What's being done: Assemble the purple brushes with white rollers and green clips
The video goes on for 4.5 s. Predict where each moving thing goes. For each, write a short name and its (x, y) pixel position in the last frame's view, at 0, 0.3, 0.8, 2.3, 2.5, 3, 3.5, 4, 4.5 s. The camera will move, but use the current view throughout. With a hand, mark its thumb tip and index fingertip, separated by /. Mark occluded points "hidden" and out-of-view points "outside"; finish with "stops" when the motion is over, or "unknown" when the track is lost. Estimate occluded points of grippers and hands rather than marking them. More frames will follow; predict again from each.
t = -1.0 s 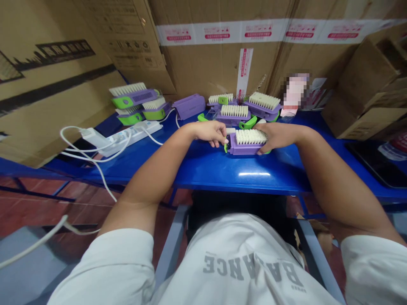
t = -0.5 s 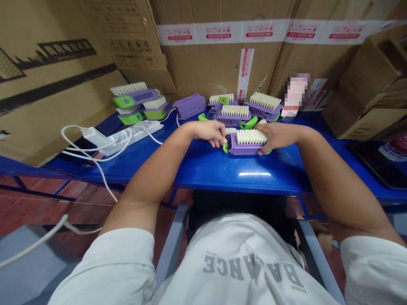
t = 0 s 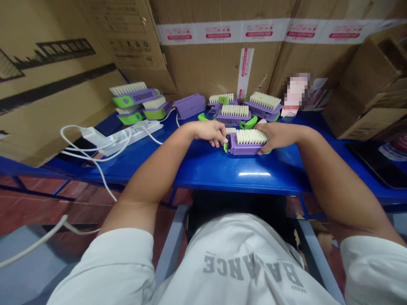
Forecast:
left hand: (227, 146)/(224, 138) (229, 146)/(226, 137) (226, 146)/(225, 137) (228, 145)/(229, 134) (227, 145)/(228, 135) (221, 151)/(224, 142) (224, 153)/(220, 141) stops

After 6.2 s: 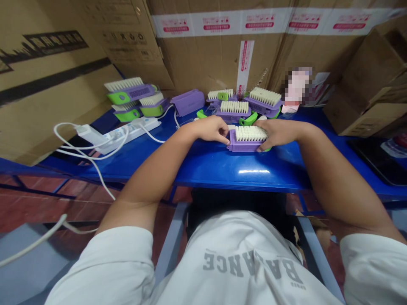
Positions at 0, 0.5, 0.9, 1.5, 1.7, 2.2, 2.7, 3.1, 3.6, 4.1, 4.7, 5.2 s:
purple brush with white bristles: (247, 140) (248, 139) (247, 139) (247, 140) (247, 141) (248, 131) (269, 102) (253, 129) (252, 129) (256, 115) (250, 117) (249, 117)
small green clip: hidden hidden hidden hidden hidden (235, 127) (274, 84) (255, 116) (256, 116) (253, 112) (244, 118) (243, 118)
left hand: (227, 144)/(220, 142) (226, 142)/(220, 142) (226, 140)/(223, 141) (226, 141)/(218, 138) (223, 137)/(219, 138) (220, 124)/(230, 119) (220, 124)/(225, 120) (222, 134)/(227, 128) (232, 130)/(236, 114) (239, 142)/(246, 108) (246, 135)/(244, 123) (242, 133)/(242, 123)
right hand: (259, 152)/(254, 136) (259, 152)/(254, 136) (258, 152)/(255, 137) (258, 152)/(254, 137) (259, 153)/(250, 137) (255, 152)/(243, 128) (261, 133)/(254, 115) (253, 154)/(243, 142) (258, 146)/(240, 122) (247, 139)/(250, 101) (241, 138)/(245, 104) (241, 137)/(246, 106)

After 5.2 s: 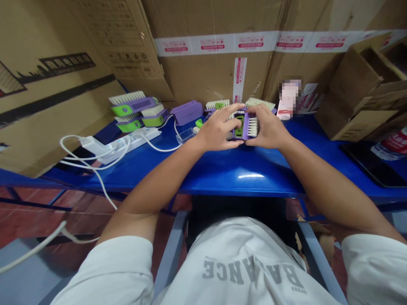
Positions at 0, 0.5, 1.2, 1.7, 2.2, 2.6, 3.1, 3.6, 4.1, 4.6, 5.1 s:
purple brush with white bristles: (245, 125) (244, 128) (242, 132) (241, 132) (245, 129) (257, 117) (254, 119) (255, 120) (247, 131) (244, 131) (242, 130)
small green clip: (239, 126) (238, 128) hidden hidden (238, 131) (243, 124) (249, 114) (256, 104) (245, 117) stops
white roller with green ends: hidden hidden hidden hidden hidden hidden hidden hidden (226, 137) (226, 121) (225, 102)
left hand: (239, 140)/(238, 131) (236, 135)/(237, 132) (233, 138)/(235, 138) (233, 135)/(238, 136) (237, 136)/(236, 131) (240, 140)/(238, 106) (248, 150)/(248, 116) (227, 139)/(229, 132) (221, 141)/(231, 135) (222, 127)/(229, 117) (229, 106)/(229, 95)
right hand: (239, 144)/(242, 115) (238, 144)/(239, 116) (239, 146)/(236, 121) (239, 146)/(234, 121) (238, 146)/(238, 119) (248, 125)/(255, 100) (247, 128)/(249, 101) (247, 132)/(252, 100) (242, 142)/(242, 114) (242, 144)/(240, 114) (237, 140)/(241, 110)

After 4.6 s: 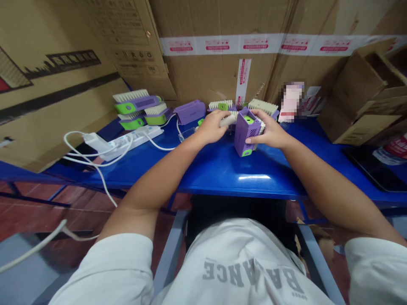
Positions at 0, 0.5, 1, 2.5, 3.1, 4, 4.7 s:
purple brush with white bristles: (247, 132) (244, 131) (241, 136) (241, 140) stops
white roller with green ends: (228, 121) (229, 103) (242, 113) (245, 120) stops
left hand: (224, 128)/(231, 118) (233, 107)/(232, 96) (241, 118)/(243, 103) (244, 131)/(246, 114) (240, 129)/(248, 111) (246, 136)/(251, 116) (242, 129)/(250, 112)
right hand: (244, 145)/(243, 115) (239, 141)/(243, 111) (242, 140)/(239, 115) (248, 130)/(241, 116) (250, 127)/(241, 113) (248, 128)/(242, 112) (250, 125)/(243, 112)

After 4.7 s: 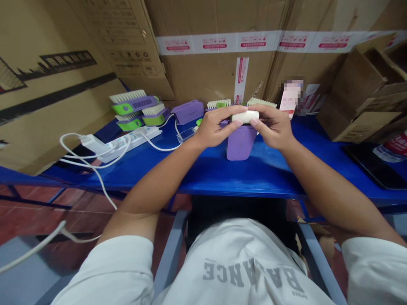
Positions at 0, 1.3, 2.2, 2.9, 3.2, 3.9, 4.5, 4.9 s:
right hand: (248, 124)/(241, 110) (249, 124)/(242, 112) (248, 125)/(243, 110) (246, 126)/(242, 111) (247, 125)/(242, 111) (246, 126)/(241, 112) (242, 132)/(241, 110) (241, 134)/(243, 109)

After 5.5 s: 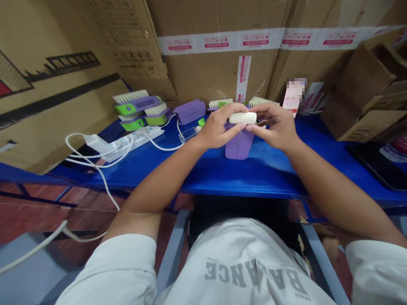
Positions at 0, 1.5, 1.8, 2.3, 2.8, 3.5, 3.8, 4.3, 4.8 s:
white roller with green ends: (243, 119) (236, 120) (235, 120) (232, 117) (240, 113) stops
left hand: (244, 128)/(248, 114) (246, 132)/(242, 117) (247, 131)/(241, 116) (243, 125)/(238, 116) (243, 121)/(245, 108) stops
right hand: (242, 133)/(245, 114) (236, 146)/(245, 126) (235, 145)/(244, 126) (233, 140)/(242, 125) (232, 142)/(244, 123) (229, 141)/(243, 123) (228, 141)/(242, 123) (229, 139)/(241, 122) (231, 136)/(246, 123)

